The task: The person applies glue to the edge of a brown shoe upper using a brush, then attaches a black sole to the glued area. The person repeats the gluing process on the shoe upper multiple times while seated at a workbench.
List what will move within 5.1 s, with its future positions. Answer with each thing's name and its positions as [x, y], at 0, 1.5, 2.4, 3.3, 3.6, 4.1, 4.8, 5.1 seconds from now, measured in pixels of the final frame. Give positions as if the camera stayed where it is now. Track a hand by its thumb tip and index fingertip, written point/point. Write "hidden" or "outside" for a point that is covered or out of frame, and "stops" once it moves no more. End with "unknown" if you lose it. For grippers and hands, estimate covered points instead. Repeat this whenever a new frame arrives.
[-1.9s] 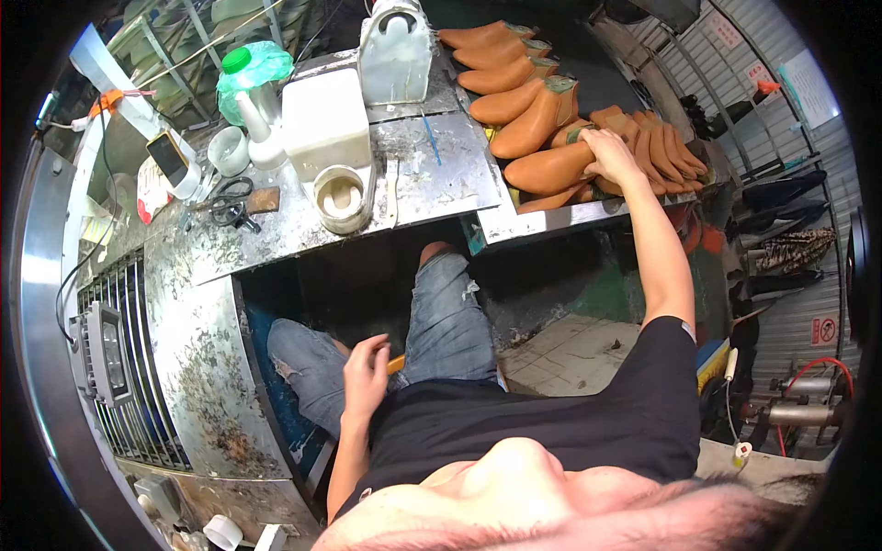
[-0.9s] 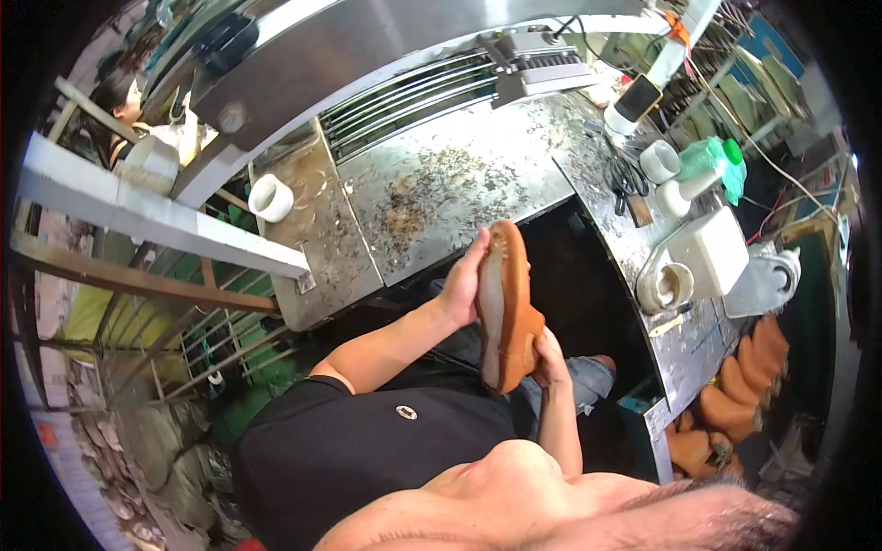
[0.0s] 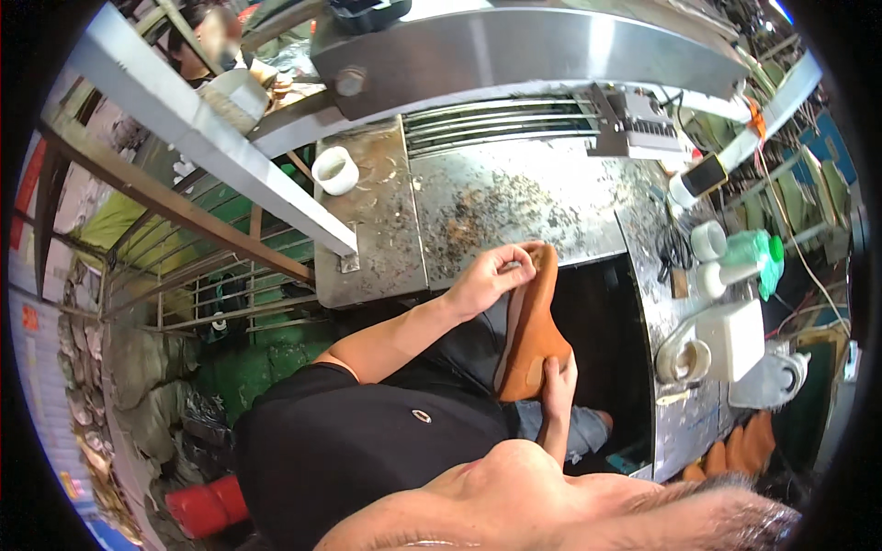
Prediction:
brown leather boot upper: [531, 328] [589, 392] [684, 468] stops
brown leather boot upper: hidden hidden hidden hidden [713, 539] [564, 359] stops
black rubber sole: hidden [529, 250] [529, 343] [559, 350] [585, 334] [586, 285] [596, 296] [595, 290]
left hand: [531, 270]/[531, 276] [481, 243]/[492, 212] [561, 286]/[570, 284] [581, 268]/[609, 288] [589, 254]/[621, 270] [571, 273]/[607, 265] [581, 292]/[606, 286] [589, 326]/[602, 289]
right hand: [550, 355]/[553, 338] [581, 437]/[580, 399] [660, 490]/[682, 500] [704, 522]/[724, 506] outside [539, 409]/[584, 400] [528, 406]/[573, 402] [526, 399]/[572, 398]

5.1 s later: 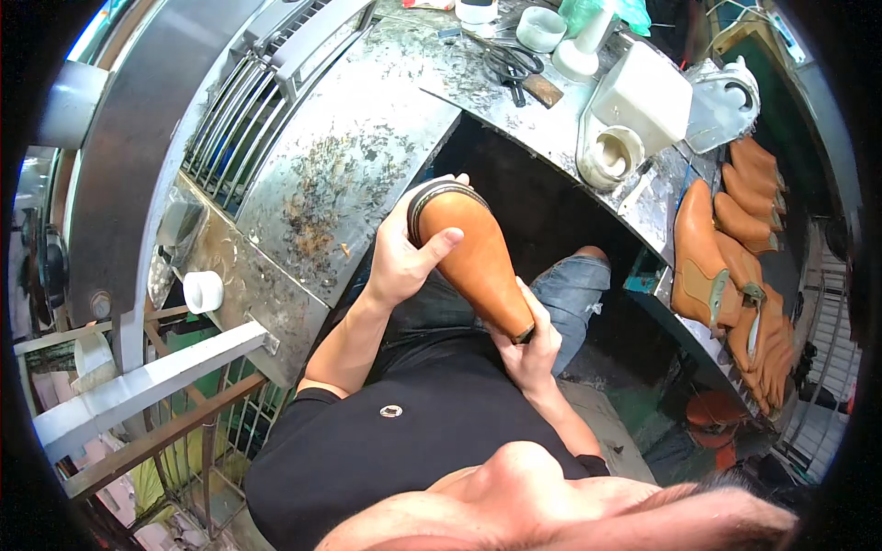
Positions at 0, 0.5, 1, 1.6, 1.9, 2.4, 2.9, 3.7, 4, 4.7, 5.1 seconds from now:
brown leather boot upper: [475, 263] [460, 256] [431, 284] [464, 292] [476, 298] [476, 291] [485, 294] [506, 247] [537, 267] [555, 269] [552, 263]
black rubber sole: [438, 190] [433, 178] [466, 238] [505, 273] [515, 283] [515, 272] [518, 249] [531, 193] [497, 253] [517, 255] [501, 245]
left hand: [460, 230]/[448, 179] [440, 209]/[428, 176] [379, 182]/[427, 177] [413, 185]/[460, 201] [435, 191]/[479, 216] [430, 168]/[460, 189] [442, 172]/[460, 187] [489, 149]/[489, 163] [518, 142]/[535, 173] [531, 189]/[540, 168] [488, 177]/[521, 165]
right hand: [486, 323]/[523, 289] [476, 329]/[511, 287] [459, 310]/[468, 258] [494, 363]/[512, 274] [506, 365]/[521, 288] [504, 379]/[525, 296] [505, 327]/[534, 261] [474, 330]/[547, 243] [571, 339]/[552, 248] [604, 317]/[546, 262] [606, 301]/[560, 258]

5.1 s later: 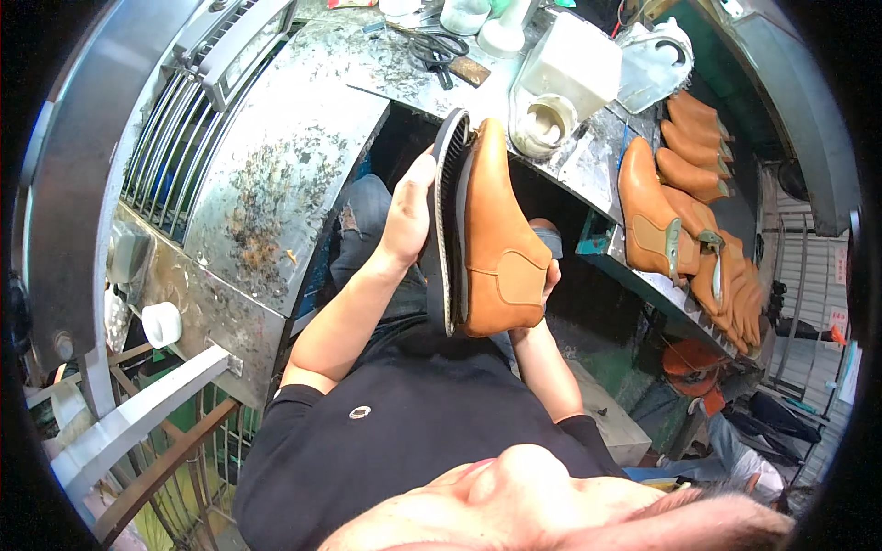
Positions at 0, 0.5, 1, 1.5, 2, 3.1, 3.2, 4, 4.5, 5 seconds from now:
brown leather boot upper: [499, 237] [501, 241] [439, 266] [425, 232] [420, 232] [446, 227] [448, 224] [449, 222] [457, 225] [454, 213]
black rubber sole: [442, 223] [259, 206] [248, 225] stops
glue brush with pale handle: [573, 156] [573, 156] [573, 156] [579, 152] [610, 142] [584, 154] [585, 161] [603, 180] [564, 189] [553, 207]
left hand: [421, 159]/[454, 143] [219, 159]/[253, 143] [441, 299]/[453, 201] [419, 262]/[422, 223] [432, 265]/[422, 232] [443, 228]/[439, 202] [445, 225]/[441, 199] [446, 221]/[443, 202] [451, 221]/[454, 203] [444, 209]/[454, 191]
right hand: [560, 266]/[507, 231] [566, 261]/[471, 223] [487, 248]/[442, 253] [565, 189]/[568, 167] [605, 137]/[613, 135] [573, 154]/[572, 145] [572, 159]/[572, 151] [610, 181]/[589, 173] [552, 179]/[532, 180] [543, 194]/[523, 200]

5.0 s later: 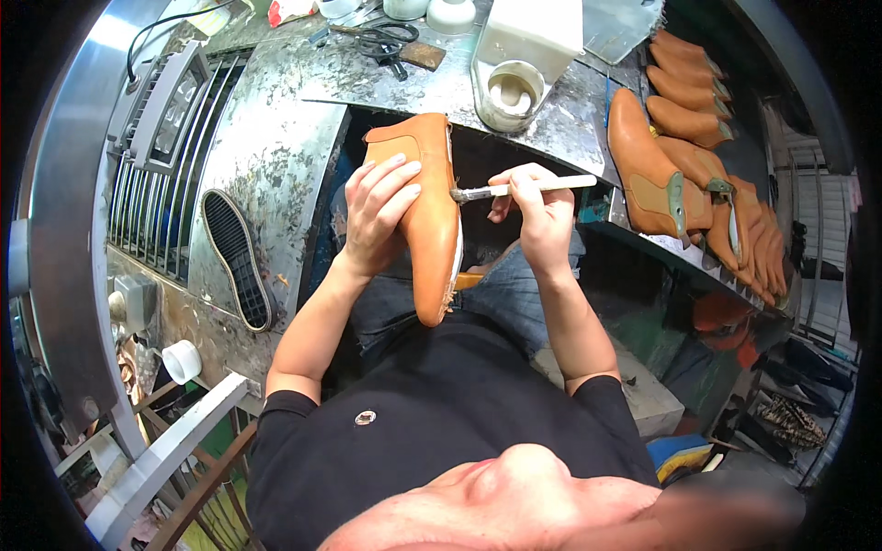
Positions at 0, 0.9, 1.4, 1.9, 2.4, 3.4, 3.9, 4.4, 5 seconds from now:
brown leather boot upper: [425, 211] [426, 196] [424, 194] [437, 205] [452, 212] [443, 228] [440, 221] [444, 225] [449, 228]
glue brush with pale handle: [524, 187] [532, 214] [534, 232] [533, 236] [533, 202] [561, 144] [554, 116] [579, 132] [537, 123]
left hand: [417, 207]/[417, 189] [406, 196]/[413, 162] [412, 204]/[412, 159] [431, 202]/[424, 167] [460, 267]/[456, 195] [436, 224]/[448, 185] [433, 218]/[432, 178] [449, 231]/[443, 178] [456, 233]/[450, 179]
right hand: [514, 174]/[494, 183] [520, 201]/[500, 206] [520, 219]/[500, 219] [513, 225]/[495, 217] [512, 192]/[498, 188] [543, 143]/[535, 142] [547, 118]/[540, 110] [582, 125]/[562, 125] [520, 110]/[506, 119]

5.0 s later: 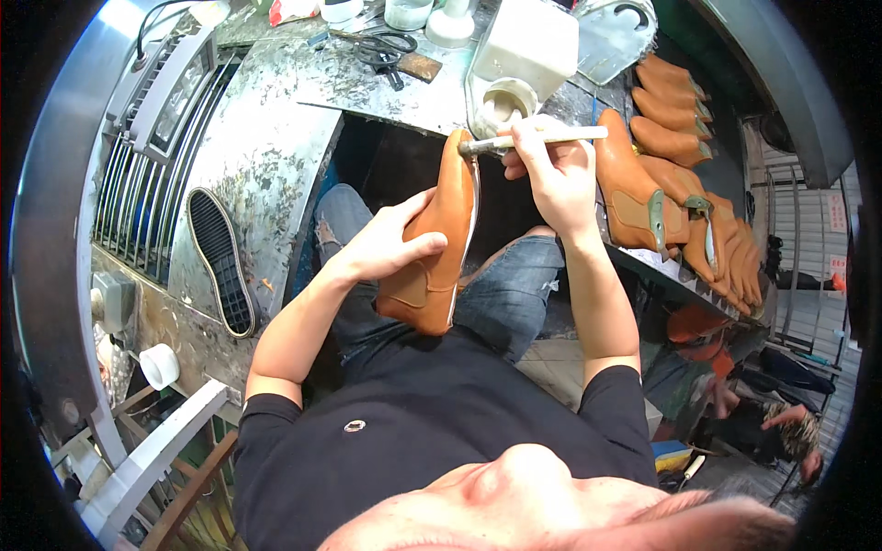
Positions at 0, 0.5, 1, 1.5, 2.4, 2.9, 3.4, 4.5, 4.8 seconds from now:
brown leather boot upper: [438, 238] [433, 239] [435, 240] [432, 239] [431, 238] [428, 234] [425, 224] [399, 232] [401, 215]
glue brush with pale handle: [533, 139] [521, 182] [528, 131] [513, 180] [504, 178] [500, 231] [507, 262] [478, 249] [559, 136]
left hand: [447, 243]/[440, 191] [434, 216]/[447, 197] [435, 213]/[451, 196] [426, 198]/[453, 200] [418, 188]/[452, 200] [405, 176]/[444, 191] [394, 158]/[441, 170] [392, 167]/[459, 172] [333, 186]/[399, 176]
right hand: [519, 126]/[503, 134] [500, 172]/[489, 177] [509, 122]/[499, 127] [492, 171]/[483, 178] [483, 173]/[475, 179] [477, 227]/[471, 228] [476, 261]/[472, 268] [457, 253]/[433, 260] [544, 131]/[534, 137]

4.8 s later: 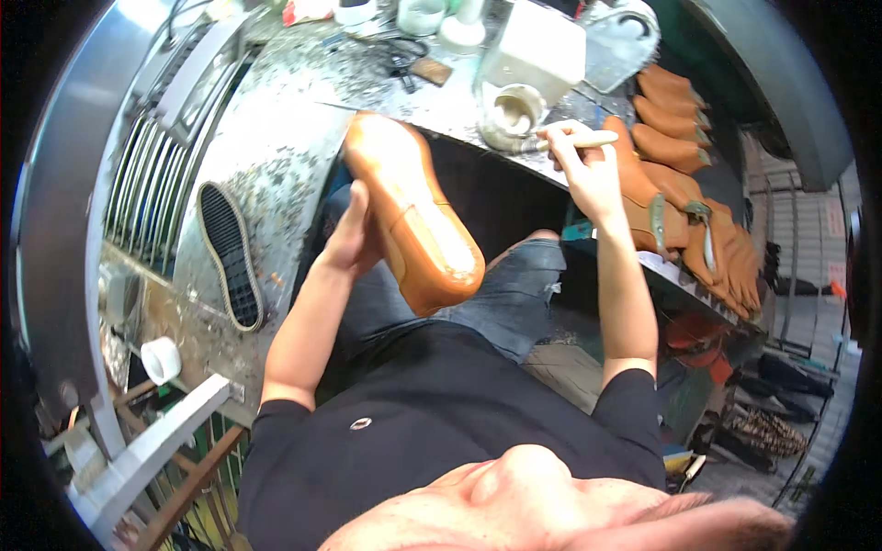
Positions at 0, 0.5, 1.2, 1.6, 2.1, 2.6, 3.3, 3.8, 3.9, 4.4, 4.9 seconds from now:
brown leather boot upper: [413, 214] [410, 242] [433, 236] [429, 238] [427, 235] [429, 226] [426, 205] [435, 202] [436, 204] [453, 222] [452, 239]
glue brush with pale handle: [565, 142] [553, 141] [560, 169] [540, 175] [529, 202] [526, 216] [536, 244] [542, 266] [542, 266] [549, 235] [555, 204]
left hand: [349, 182]/[411, 176] [427, 256]/[394, 208] [419, 247]/[421, 240] [422, 247]/[422, 236] [422, 239]/[421, 226] [425, 227]/[427, 210] [411, 207]/[429, 178] [417, 214]/[431, 167] [424, 217]/[432, 168] [455, 264]/[463, 204] [457, 285]/[469, 214]
right hand: [552, 137]/[541, 142] [542, 140]/[538, 130] [558, 159]/[540, 159] [533, 163]/[515, 164] [522, 190]/[502, 193] [521, 201]/[499, 205] [528, 232]/[506, 235] [533, 254]/[508, 252] [535, 259]/[511, 253] [540, 226]/[521, 213] [535, 189]/[517, 186]

